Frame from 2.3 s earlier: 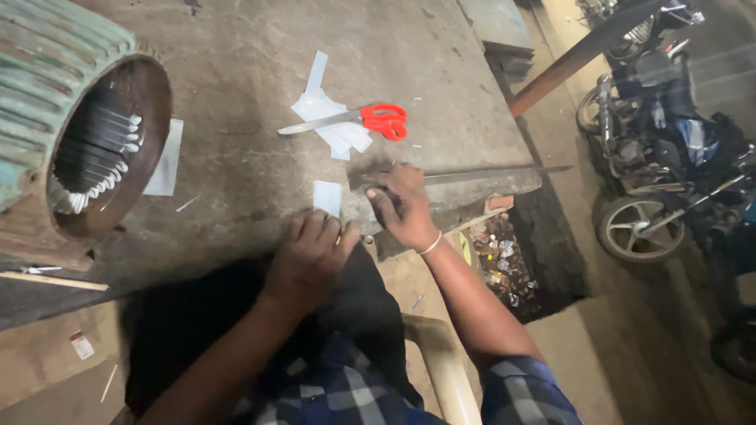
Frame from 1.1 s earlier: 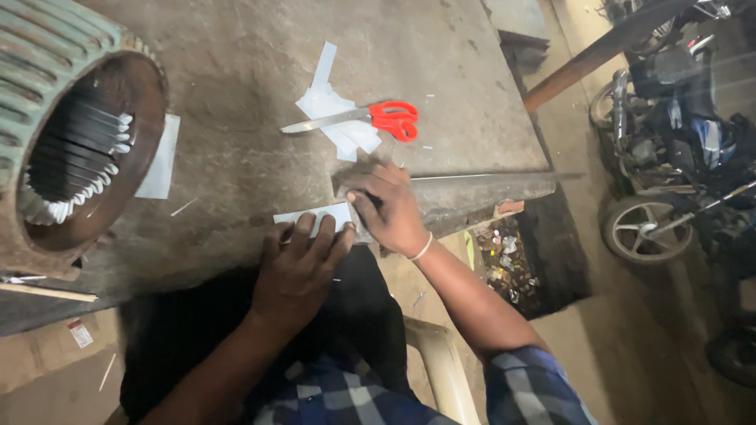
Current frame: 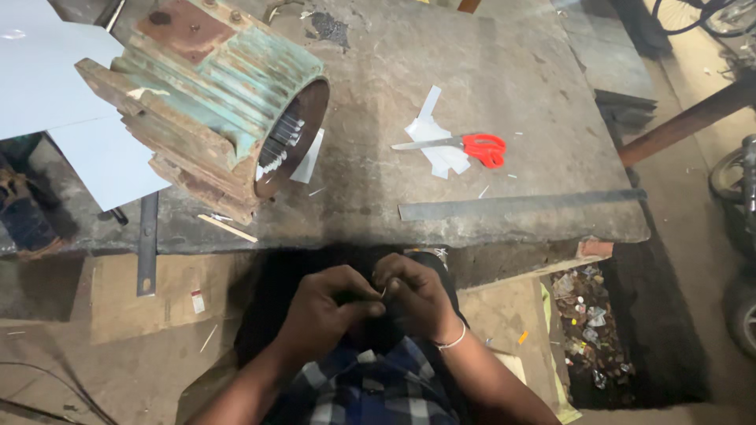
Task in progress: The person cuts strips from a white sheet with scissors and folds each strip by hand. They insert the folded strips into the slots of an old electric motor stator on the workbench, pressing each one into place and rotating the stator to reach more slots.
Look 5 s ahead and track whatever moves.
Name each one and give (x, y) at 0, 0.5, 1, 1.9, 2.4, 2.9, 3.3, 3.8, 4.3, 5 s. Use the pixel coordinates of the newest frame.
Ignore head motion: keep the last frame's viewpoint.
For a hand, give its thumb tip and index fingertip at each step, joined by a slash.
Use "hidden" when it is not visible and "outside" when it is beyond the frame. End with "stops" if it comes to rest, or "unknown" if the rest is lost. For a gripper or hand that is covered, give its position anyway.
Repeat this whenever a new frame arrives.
rusty green motor stator: (213, 109) (213, 109) (213, 109) (213, 109) (213, 109) (213, 109) (213, 109) (213, 109) (213, 109) (160, 106)
white insulation strip: (382, 293) (352, 274) (351, 285) (320, 186) (307, 158) (292, 154) (290, 152) (286, 147) stops
left hand: (369, 295)/(368, 288) (344, 277)/(338, 256) (335, 275)/(334, 267) (303, 254)/(296, 221) (318, 254)/(317, 235) (319, 254)/(317, 242) (321, 256)/(316, 243) (323, 257)/(323, 240) (321, 259)/(320, 244) (76, 45)/(92, 60)
right hand: (388, 282)/(383, 284) (356, 285)/(350, 265) (363, 267)/(358, 269) (311, 203)/(320, 178) (294, 159)/(294, 151) (286, 159)/(287, 144) (295, 165)/(299, 169) (292, 156)/(289, 150) (293, 160)/(293, 138) (280, 155)/(293, 142)

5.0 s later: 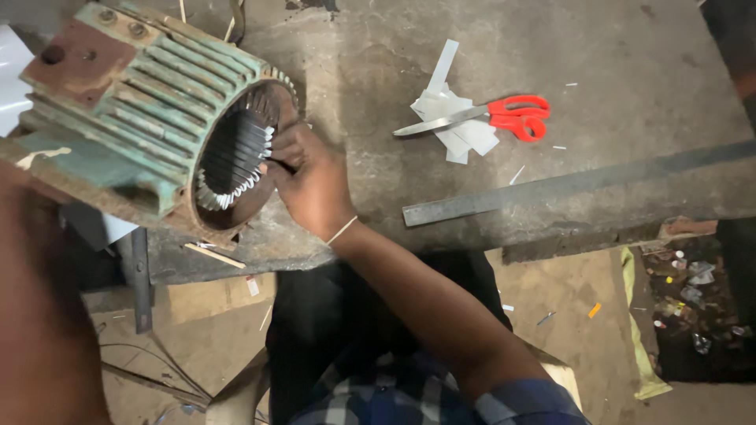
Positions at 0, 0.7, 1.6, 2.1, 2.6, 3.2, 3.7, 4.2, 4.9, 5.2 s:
rusty green motor stator: (148, 124) (159, 125) (167, 170) (215, 101) (189, 101) (188, 102) (190, 102) (207, 100) (205, 99) (162, 129)
white insulation strip: (443, 65) (443, 65) (443, 65) (443, 65) (443, 65) (447, 54) (440, 64) (410, 117) (358, 205) (395, 271)
left hand: (40, 80)/(64, 91) (24, 71)/(85, 82) (80, 102)/(52, 111) (112, 19)/(132, 24) (60, 69)/(95, 50) (42, 81)/(79, 53) (52, 85)/(76, 66) (67, 71)/(94, 52) (68, 69)/(89, 66) (269, 268)/(270, 238)
right hand: (264, 165)/(276, 149) (298, 141)/(306, 131) (209, 156)/(238, 162) (425, 133)/(417, 141) (544, 154)/(549, 145) (431, 96)/(436, 66) (462, 57)/(456, 46) (281, 155)/(256, 151) (344, 183)/(330, 162) (408, 263)/(416, 252)

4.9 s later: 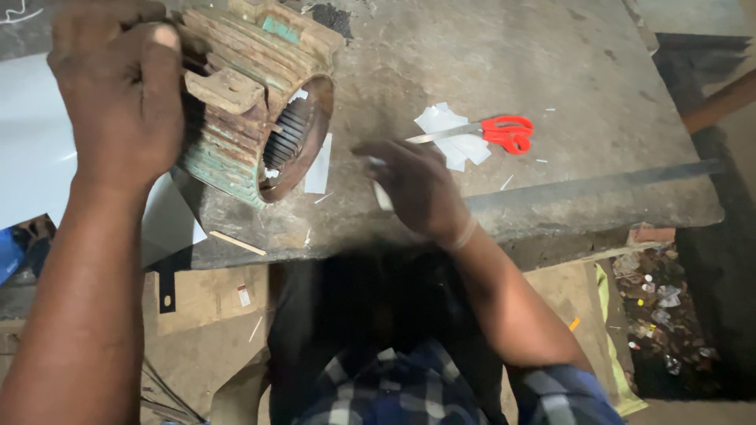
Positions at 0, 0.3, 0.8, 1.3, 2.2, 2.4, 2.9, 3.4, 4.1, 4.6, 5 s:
rusty green motor stator: (250, 100) (227, 121) stops
red-handled scissors: (480, 128) (480, 128) (480, 128) (501, 130) (438, 313) (439, 315) (523, 143) (496, 132) stops
white insulation strip: (382, 192) (408, 257) (380, 292) (367, 285) (402, 274) (403, 273) (384, 288) (381, 306) (393, 346) (393, 352) (397, 345)
left hand: (161, 64)/(170, 64) (313, 236)/(317, 208) (375, 299)/(374, 278) (380, 281)/(382, 263) (421, 267)/(410, 237) (421, 268)/(410, 239) (394, 289)/(408, 280) (385, 294)/(390, 284) (393, 309)/(394, 295) (396, 313)/(396, 302) (403, 309)/(401, 300)
right hand: (369, 174)/(359, 155) (417, 250)/(424, 242) (434, 249)/(432, 235) (530, 150)/(526, 134) (439, 359)/(439, 352) (437, 359)/(437, 353) (555, 170)/(554, 156) (424, 297)/(432, 286) (408, 306)/(408, 296) (414, 306)/(412, 303) (422, 302)/(419, 302)

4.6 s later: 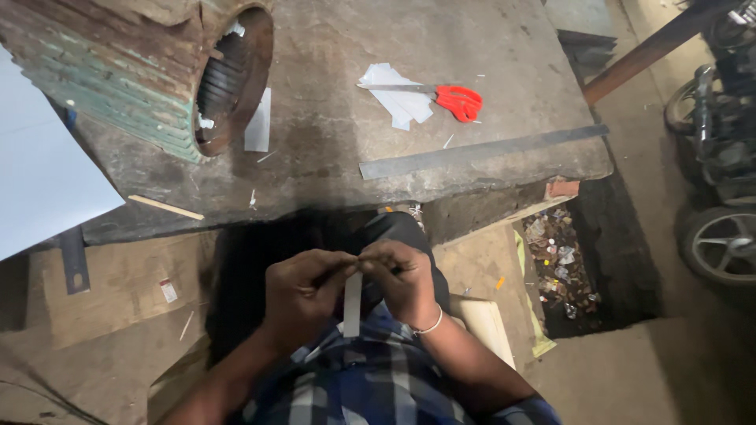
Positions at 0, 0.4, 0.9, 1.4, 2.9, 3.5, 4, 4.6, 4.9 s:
white insulation strip: (352, 302) (359, 291) (340, 301) (343, 303) (364, 302) (364, 304) (356, 290) (367, 272) (352, 238)
left hand: (351, 267)/(350, 256) (358, 261)/(356, 252) (345, 279)/(345, 277) (347, 287)/(345, 283) (353, 275)/(354, 262) (357, 271)/(357, 260) (356, 261)/(356, 254) (361, 265)/(360, 261) (342, 202)/(346, 187)
right hand: (366, 263)/(364, 260) (375, 256)/(372, 256) (359, 276)/(356, 274) (361, 286)/(359, 285) (371, 277)/(366, 264) (375, 266)/(372, 267) (373, 260)/(370, 262) (373, 265)/(374, 261) (386, 180)/(388, 151)

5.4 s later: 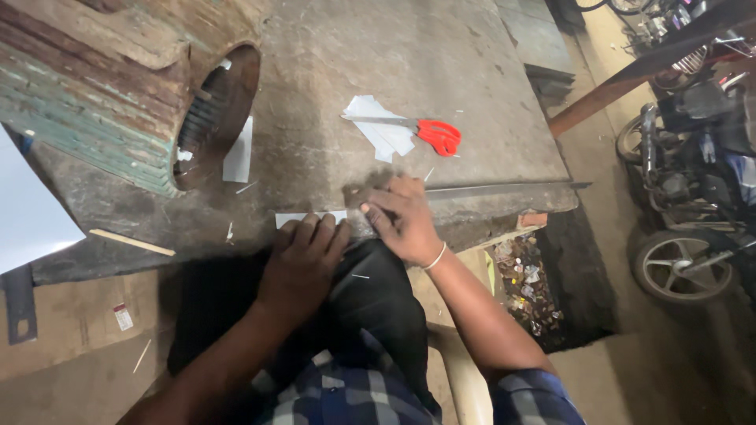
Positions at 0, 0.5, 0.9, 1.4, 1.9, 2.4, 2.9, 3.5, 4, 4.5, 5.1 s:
long steel ruler: (470, 191) (464, 189) (461, 182) (486, 184) (492, 188) (493, 189) (489, 191) (486, 182) (458, 179) stops
white insulation strip: (311, 218) (312, 221) (310, 219) (335, 215) (344, 218) (349, 224) (352, 221) (349, 221) (324, 242) (295, 266) (295, 269)
left hand: (337, 256)/(342, 223) (332, 252)/(341, 222) (325, 252)/(328, 221) (330, 252)/(343, 227) (383, 259)/(372, 211) (381, 260)/(383, 222) (371, 250)/(381, 216) (372, 252)/(378, 232) (336, 268)/(345, 252) (294, 275)/(293, 262) (264, 273)/(265, 263)
right hand: (365, 211)/(365, 197) (352, 211)/(343, 193) (362, 232)/(349, 220) (393, 195)/(392, 183) (394, 202)/(390, 190) (396, 203)/(393, 192) (389, 213)/(381, 199) (393, 226)/(385, 211) (344, 210)/(339, 191) (311, 280)/(302, 272) (279, 279)/(279, 260)

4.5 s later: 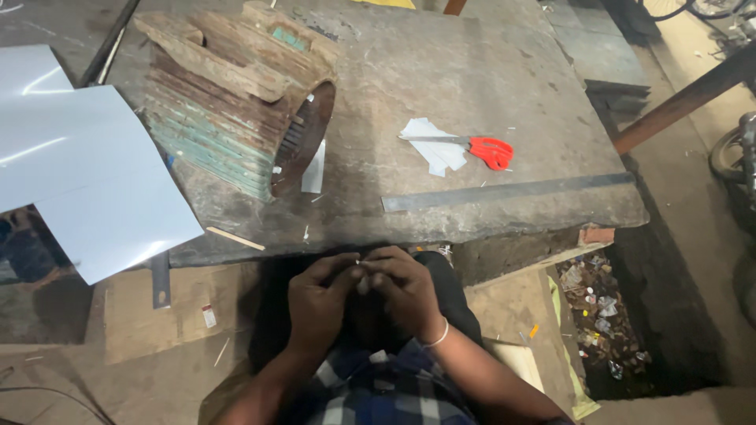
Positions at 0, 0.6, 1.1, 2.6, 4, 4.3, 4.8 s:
white insulation strip: (360, 266) (361, 267) (343, 278) hidden (303, 147) (297, 148) hidden
left hand: (359, 273)/(359, 262) (335, 269)/(336, 260) (328, 271)/(329, 268) (305, 245)/(302, 231) (304, 248)/(305, 232) (299, 247)/(303, 234) (297, 253)/(298, 239)
right hand: (374, 279)/(366, 271) (347, 276)/(347, 260) (341, 282)/(336, 267) (307, 150)/(304, 143) (309, 162)/(310, 157) (302, 161)/(304, 157) (299, 166)/(293, 148)

